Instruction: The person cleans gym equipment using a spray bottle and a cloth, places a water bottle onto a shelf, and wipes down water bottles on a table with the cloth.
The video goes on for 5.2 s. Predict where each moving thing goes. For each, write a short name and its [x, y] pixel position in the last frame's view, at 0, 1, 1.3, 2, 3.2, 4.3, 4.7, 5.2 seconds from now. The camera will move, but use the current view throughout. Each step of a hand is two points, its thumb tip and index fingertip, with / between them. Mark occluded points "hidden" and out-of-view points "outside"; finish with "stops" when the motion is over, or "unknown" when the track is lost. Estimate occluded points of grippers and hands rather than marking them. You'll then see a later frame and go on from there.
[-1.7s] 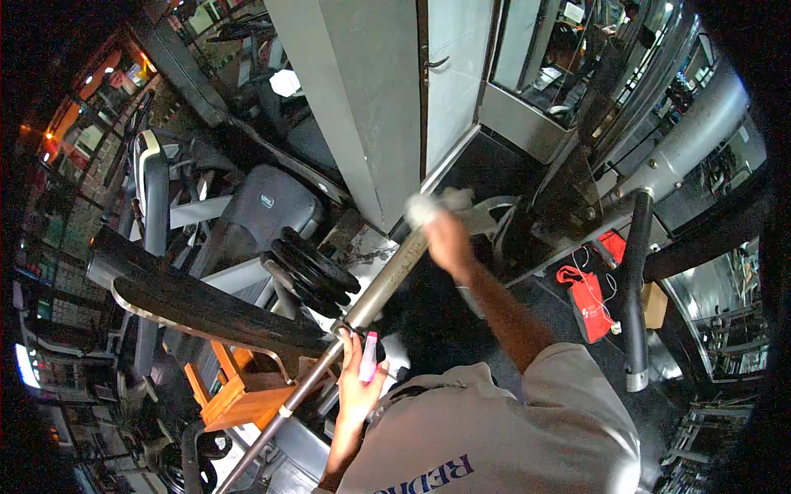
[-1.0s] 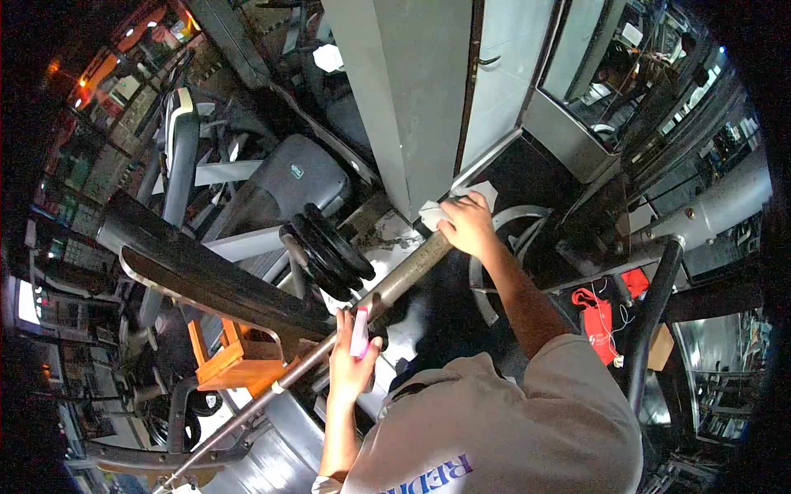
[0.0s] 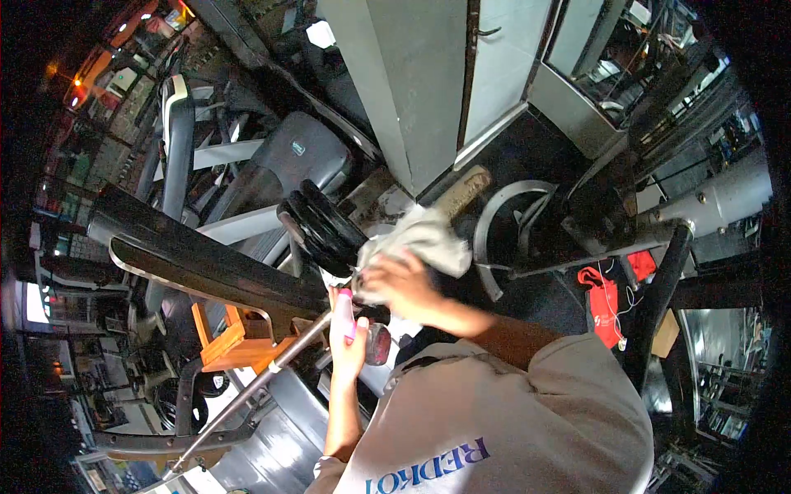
white cleaning cloth: [418, 245] [467, 202] [458, 182] [464, 182] [459, 188] [405, 249] [444, 182] [362, 272]
clear spray bottle with pink nozzle: [357, 327] [375, 350] [359, 332] [344, 345] [373, 337] [368, 340] [356, 312] [369, 352]
left hand: [367, 317]/[340, 287] [385, 347]/[368, 318] [371, 330]/[349, 301] [340, 335]/[322, 306] [379, 342]/[357, 307] [377, 340]/[351, 309] [364, 320]/[336, 286] [380, 350]/[364, 328]
right hand: [387, 292]/[369, 282] [471, 214]/[472, 192] [454, 190]/[462, 175] [448, 197]/[447, 177] [467, 186]/[467, 166] [376, 277]/[361, 266] [448, 186]/[454, 175] [351, 293]/[341, 276]

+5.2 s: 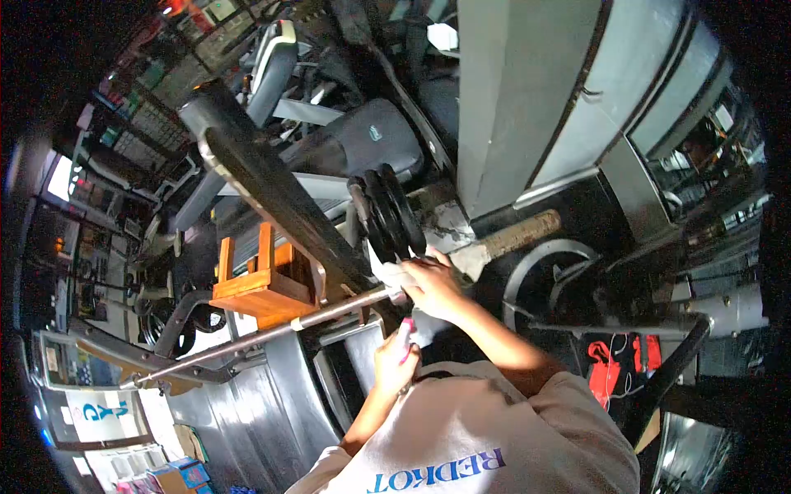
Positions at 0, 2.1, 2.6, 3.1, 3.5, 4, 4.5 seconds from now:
white cleaning cloth: [426, 266] [451, 323] [409, 423] [345, 412] [325, 377] [128, 238] [161, 148]
clear spray bottle with pink nozzle: [403, 342] [223, 323] [195, 301] [206, 296] [227, 297] [242, 304] [241, 305]
left hand: [412, 344]/[408, 317] [208, 297]/[214, 278] [186, 281]/[198, 272] [211, 284]/[217, 268] [233, 302]/[236, 296] [248, 307]/[250, 302] [244, 308]/[247, 305]
right hand: [408, 281]/[405, 261] [440, 291]/[465, 270] [443, 382]/[465, 368] [382, 392]/[406, 383] [363, 371]/[383, 351] [153, 215]/[126, 180] [178, 125]/[178, 95]

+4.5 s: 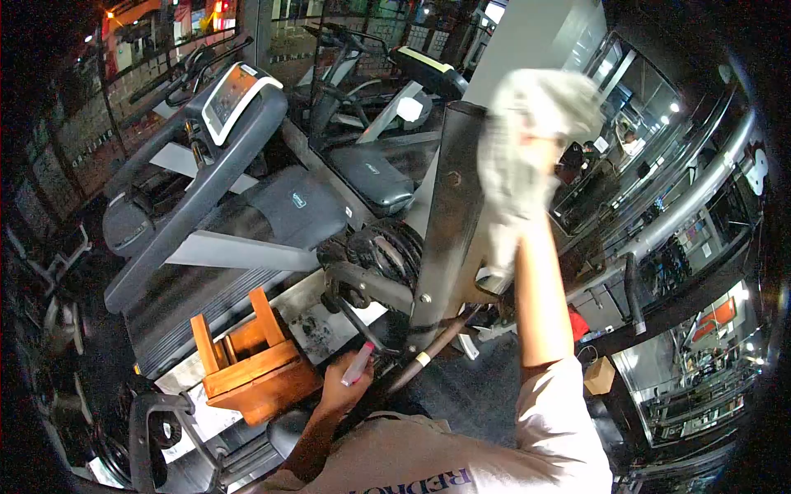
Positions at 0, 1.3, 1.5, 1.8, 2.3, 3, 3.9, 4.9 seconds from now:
white cleaning cloth: [529, 148] [413, 253] [441, 241] [402, 268] [398, 277] [421, 316] [390, 319] [469, 402]
clear spray bottle with pink nozzle: [357, 366] [377, 376] [379, 376] [374, 375] [373, 374] [370, 373] [387, 364] [503, 407]
left hand: [370, 365]/[367, 361] [385, 381]/[383, 372] [385, 381]/[381, 372] [382, 377]/[381, 367] [381, 376]/[381, 366] [379, 376]/[379, 366] [389, 346]/[385, 329] [463, 417]/[447, 399]
right hand: [495, 131]/[500, 108] [436, 259]/[427, 244] [443, 246]/[436, 232] [428, 282]/[417, 265] [431, 294]/[419, 279] [425, 322]/[426, 321] [417, 384]/[424, 345] [495, 407]/[492, 396]

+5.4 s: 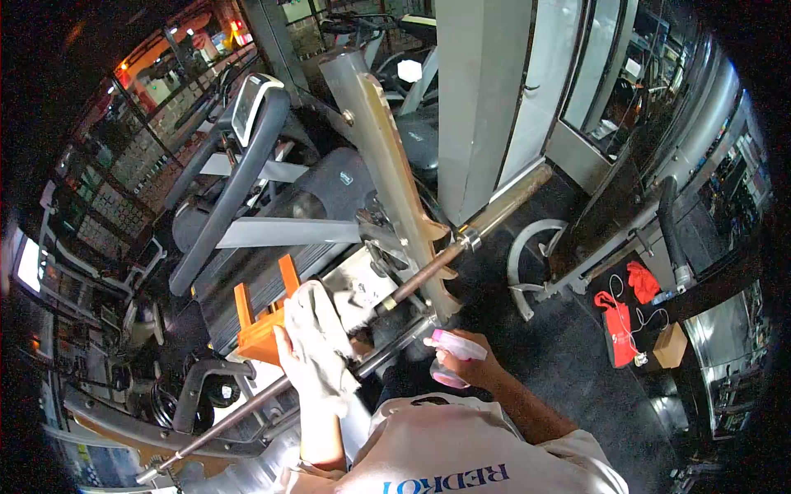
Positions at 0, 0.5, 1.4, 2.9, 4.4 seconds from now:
white cleaning cloth: [321, 340] [340, 309] [412, 175] [405, 267] [323, 174]
clear spray bottle with pink nozzle: [454, 358] [457, 291] [451, 348] [434, 346] [410, 341]
left hand: [271, 326]/[285, 295] [319, 282]/[343, 267] [421, 193]/[418, 167] [403, 256]/[417, 255] [303, 179]/[335, 165]
right hand: [440, 354]/[435, 344] [428, 282]/[439, 268] [431, 344]/[444, 341] [420, 346]/[430, 344] [396, 338]/[409, 335]

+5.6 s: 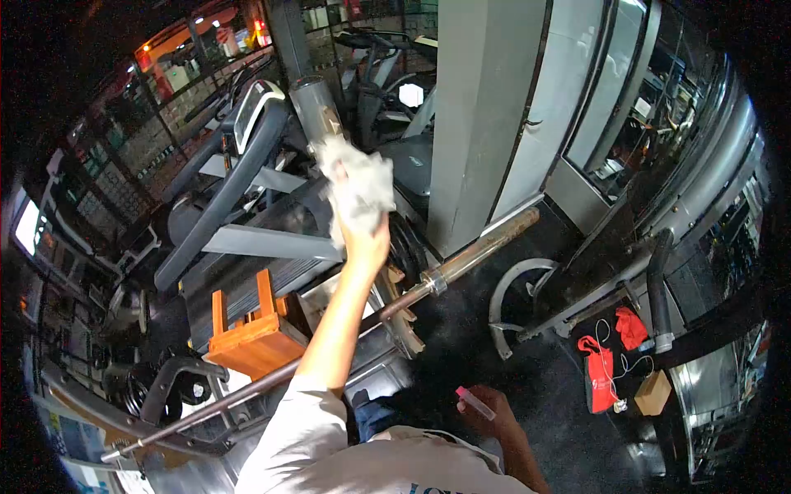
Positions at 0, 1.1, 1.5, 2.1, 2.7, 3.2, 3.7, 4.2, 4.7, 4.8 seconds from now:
white cleaning cloth: [356, 183] [428, 313] [383, 405] [374, 292] [406, 334] [395, 380] [403, 337] [410, 349] [423, 385] [419, 411]
clear spray bottle with pink nozzle: [476, 404] [468, 435] [427, 457] [459, 469] [453, 451] [456, 438] [447, 439] stops
left hand: [377, 201]/[356, 173] [411, 337]/[410, 322] [385, 406]/[393, 401] [422, 320]/[402, 297] [426, 344]/[422, 330] [403, 398]/[402, 388] [415, 344]/[411, 333] [424, 357]/[424, 348] [417, 400]/[420, 409] [410, 408]/[418, 415]
right hand: [459, 403]/[464, 396] [452, 436]/[454, 430] [412, 458]/[412, 455] [444, 469]/[446, 467] [439, 455]/[439, 451] [443, 438]/[444, 435] [434, 439]/[437, 438] stops

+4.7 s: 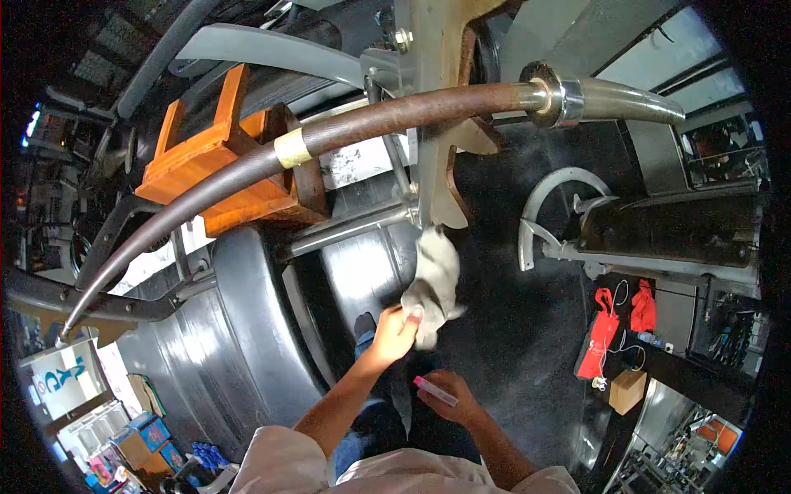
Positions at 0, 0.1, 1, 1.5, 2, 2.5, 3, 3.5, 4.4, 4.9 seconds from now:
white cleaning cloth: [434, 284] [413, 320] [434, 235] [473, 331] [461, 362] [539, 402] outside [672, 404] [705, 91] [643, 38]
clear spray bottle with pink nozzle: [436, 391] [434, 389] [456, 377] [479, 372] [479, 381] [515, 442] outside [380, 439] [549, 323] hidden
left hand: [417, 308]/[416, 321] [401, 312]/[409, 326] [424, 236]/[433, 230] [477, 327]/[456, 337] [457, 353]/[446, 354] [486, 477]/[492, 427] [353, 454]/[314, 386] [416, 446]/[401, 285] [607, 349]/[567, 228] unknown
right hand: [419, 390]/[423, 385] [418, 389]/[422, 384] [438, 376]/[443, 370] [464, 367]/[466, 350] [466, 384]/[465, 366] [499, 445]/[508, 436] outside [677, 410]/[702, 372] unknown

